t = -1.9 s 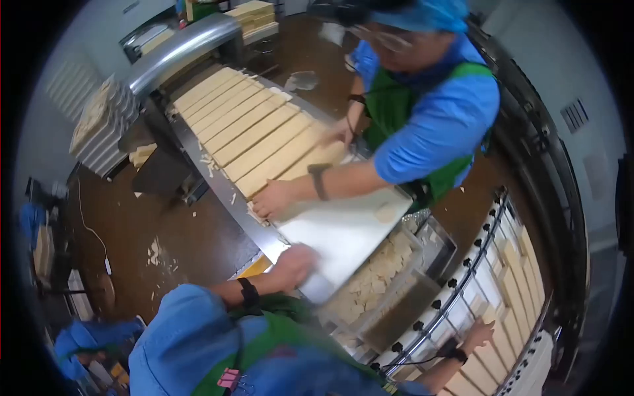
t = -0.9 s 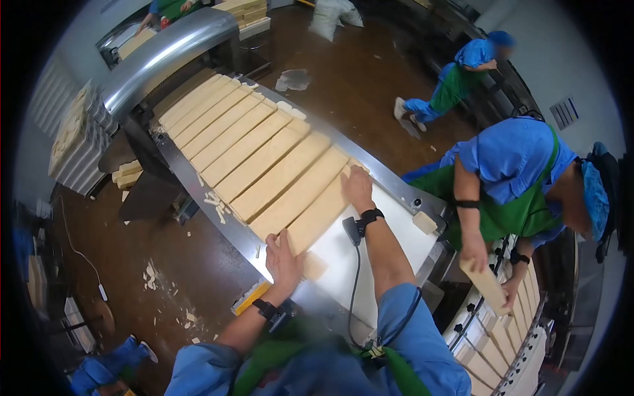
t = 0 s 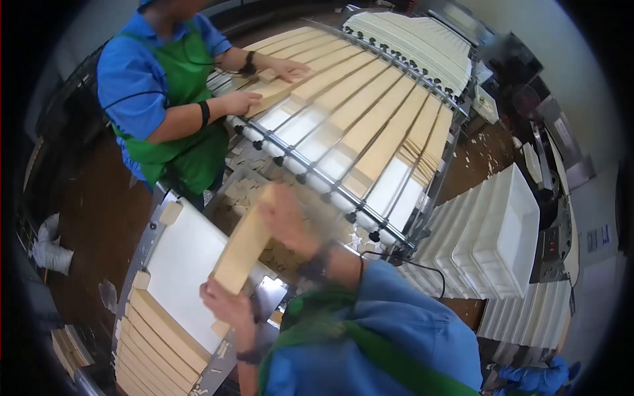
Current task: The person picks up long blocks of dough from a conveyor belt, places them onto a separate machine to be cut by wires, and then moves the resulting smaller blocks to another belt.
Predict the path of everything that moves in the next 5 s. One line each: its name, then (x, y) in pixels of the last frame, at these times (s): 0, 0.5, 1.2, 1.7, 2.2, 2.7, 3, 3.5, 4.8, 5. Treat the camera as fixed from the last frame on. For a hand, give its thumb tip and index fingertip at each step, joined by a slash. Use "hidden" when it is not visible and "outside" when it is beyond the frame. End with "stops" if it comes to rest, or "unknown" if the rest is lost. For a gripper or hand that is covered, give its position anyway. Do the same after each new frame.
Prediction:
long dough block: (246, 241) (390, 195) (400, 178) (403, 169) (408, 155) hidden hidden hidden hidden hidden
long dough block: (158, 345) (158, 345) (158, 345) (158, 345) (158, 345) (171, 320) (173, 320) (185, 301) (413, 211) (415, 207)
left hand: (239, 287)/(211, 274) (389, 228)/(377, 202) (393, 204)/(377, 185) (379, 204)/(372, 182) (272, 274)/(257, 261) (202, 355)/(189, 369) (198, 352)/(184, 366) (201, 340)/(181, 348) (411, 243)/(403, 216) (413, 238)/(401, 214)
right hand: (261, 204)/(271, 187) (401, 154)/(403, 155) (409, 149)/(416, 145) (383, 204)/(385, 178) (371, 200)/(381, 174) (218, 258)/(202, 243) (142, 308)/(132, 300) (155, 278)/(154, 265) (418, 170)/(422, 173) (417, 169)/(425, 171)

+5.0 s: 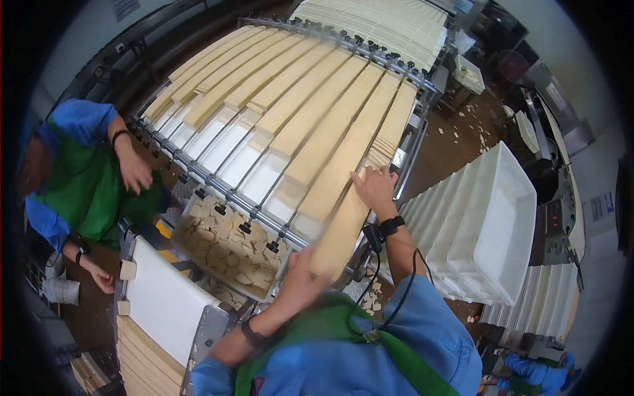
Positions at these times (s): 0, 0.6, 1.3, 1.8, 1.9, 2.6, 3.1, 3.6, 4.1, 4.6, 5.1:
long dough block: (342, 230) (345, 222) (356, 203) (364, 191) (361, 190) (365, 178) stops
long dough block: (151, 358) (151, 358) (151, 358) (151, 358) (151, 358) (151, 358) (155, 334) (162, 326) (164, 306) (197, 168) (214, 148)
small dough offcut: hidden hidden hidden (335, 233) (323, 246) hidden hidden hidden hidden hidden hidden
left hand: (329, 275)/(315, 245) (332, 268)/(317, 241) (342, 237)/(326, 213) (324, 247)/(326, 217) (307, 251)/(307, 224) (171, 342)/(159, 345) (170, 368)/(166, 380) (169, 358)/(158, 367) (171, 334)/(152, 334) (178, 214)/(155, 194) (196, 173)/(177, 154)
right hand: (353, 175)/(368, 173) (356, 173)/(371, 163) (379, 175)/(383, 168) (336, 240)/(340, 210) (331, 238)/(338, 208) (294, 236)/(293, 201) (130, 324)/(119, 318) (129, 316)/(124, 304) (144, 280)/(143, 264) (206, 125)/(217, 112) (226, 118)/(245, 110)

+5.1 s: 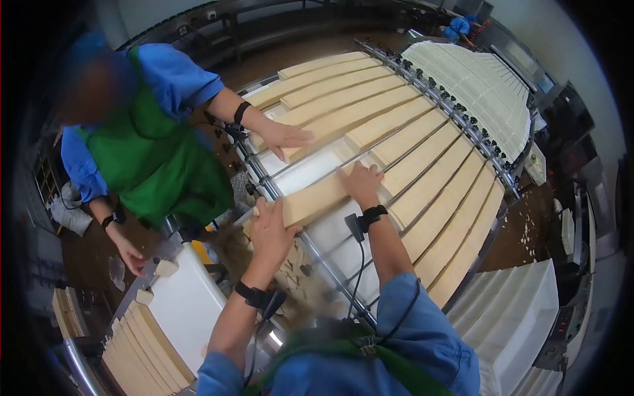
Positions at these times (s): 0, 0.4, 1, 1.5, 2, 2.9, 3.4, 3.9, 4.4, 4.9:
long dough block: (317, 198) (324, 195) (348, 179) (341, 190) stops
long dough block: (154, 351) (154, 351) (154, 351) (154, 351) (165, 339) (171, 337) (189, 322) (200, 311) (329, 244) (344, 229)
small dough offcut: hidden hidden (266, 235) (205, 365) hidden hidden hidden hidden hidden hidden
left hand: (297, 230)/(281, 200) (303, 207)/(281, 189) (266, 240)/(252, 223) (204, 365)/(197, 363) (182, 379)/(169, 384) (186, 369)/(167, 372) (201, 363)/(174, 353) (208, 344)/(183, 336) (306, 279)/(286, 247) (321, 259)/(305, 227)
right hand: (339, 169)/(358, 165) (345, 168)/(361, 158) (294, 217)/(288, 192) (213, 274)/(199, 259) (144, 335)/(133, 325) (147, 310)/(143, 297) (176, 290)/(181, 277) (198, 284)/(204, 269) (368, 194)/(377, 189) (359, 189)/(377, 187)

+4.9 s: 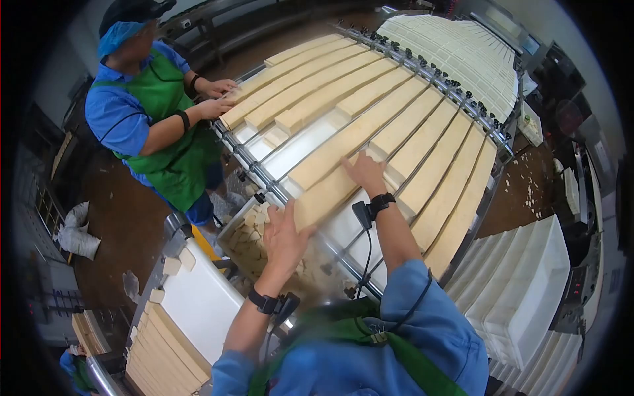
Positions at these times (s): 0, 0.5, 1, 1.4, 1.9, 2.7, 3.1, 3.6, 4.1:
long dough block: (327, 195) (338, 185) (343, 185) (355, 189) (350, 195) (332, 220) stops
long dough block: (168, 348) (168, 348) (168, 348) (168, 348) (168, 348) (168, 348) (168, 348) (192, 328) (189, 331)
small dough offcut: hidden (293, 209) (275, 235) hidden hidden hidden hidden hidden hidden
left hand: (311, 229)/(291, 200) (305, 210)/(287, 191) (275, 241)/(266, 221) (269, 298)/(262, 286) (276, 321)/(271, 310) (258, 338)/(253, 328) (218, 378)/(208, 379) (205, 367)/(191, 374) (204, 364)/(190, 371)
right hand: (342, 160)/(362, 156) (325, 190)/(336, 170) (304, 220)/(294, 205) (303, 219)/(293, 212) (298, 221)/(291, 215) (288, 224)/(286, 196) (195, 360)/(182, 360) (155, 319)/(149, 309) (153, 315)/(149, 307)

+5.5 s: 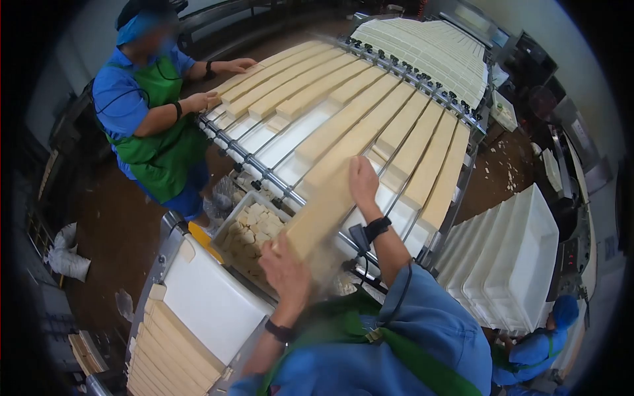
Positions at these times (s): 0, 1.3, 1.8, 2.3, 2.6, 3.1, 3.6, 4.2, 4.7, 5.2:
long dough block: (322, 210) (338, 189) (316, 222) hidden hidden hidden hidden hidden hidden hidden
long dough block: (175, 352) (175, 352) (175, 352) (194, 335) (193, 332) (198, 321) (224, 308) (365, 221) (380, 209) (387, 197)
left hand: (305, 259)/(281, 232) (310, 224)/(301, 204) (226, 354)/(214, 354) (209, 369)/(200, 376) (211, 365)/(199, 375) (216, 356)/(195, 360) (230, 341)/(205, 333) (357, 258)/(338, 228) (360, 232)/(338, 211) (343, 233)/(333, 213)
right hand: (350, 160)/(353, 160) (331, 214)/(331, 187) (241, 252)/(224, 232) (169, 342)/(159, 334) (159, 321)/(155, 309) (172, 296)/(175, 286) (222, 279)/(225, 261) (381, 176)/(388, 174) (383, 175)/(396, 166) (357, 228)/(359, 201)

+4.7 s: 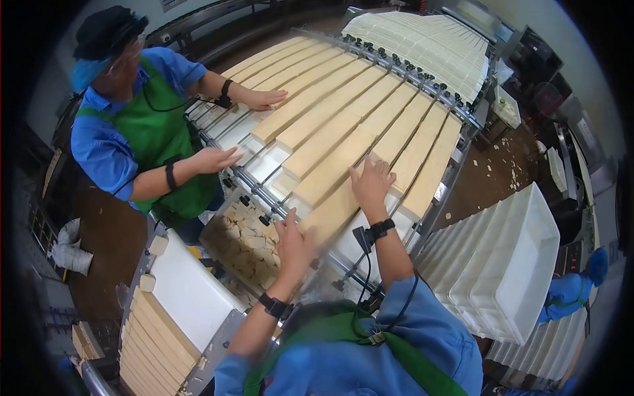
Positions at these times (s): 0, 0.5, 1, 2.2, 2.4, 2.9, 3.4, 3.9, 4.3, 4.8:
long dough block: (335, 209) (339, 197) (314, 215) hidden hidden hidden hidden hidden hidden hidden
long dough block: (156, 335) (156, 335) (156, 335) (178, 320) (185, 311) (204, 300) (327, 252) (349, 245) (364, 226) (377, 208)
left hand: (317, 232)/(294, 210) (303, 232)/(293, 212) (239, 318)/(233, 310) (188, 354)/(176, 362) (187, 349)/(172, 353) (200, 339)/(178, 332) (291, 306)/(274, 277) (333, 285)/(322, 263) (348, 257)/(338, 237) (306, 274)/(302, 249)
right hand: (349, 172)/(366, 162) (319, 228)/(322, 199) (252, 248)/(244, 220) (141, 311)/(138, 300) (149, 295)/(148, 282) (187, 277)/(194, 262) (365, 201)/(373, 194) (373, 196)/(384, 195) (369, 216)/(381, 199) (343, 265)/(334, 255)

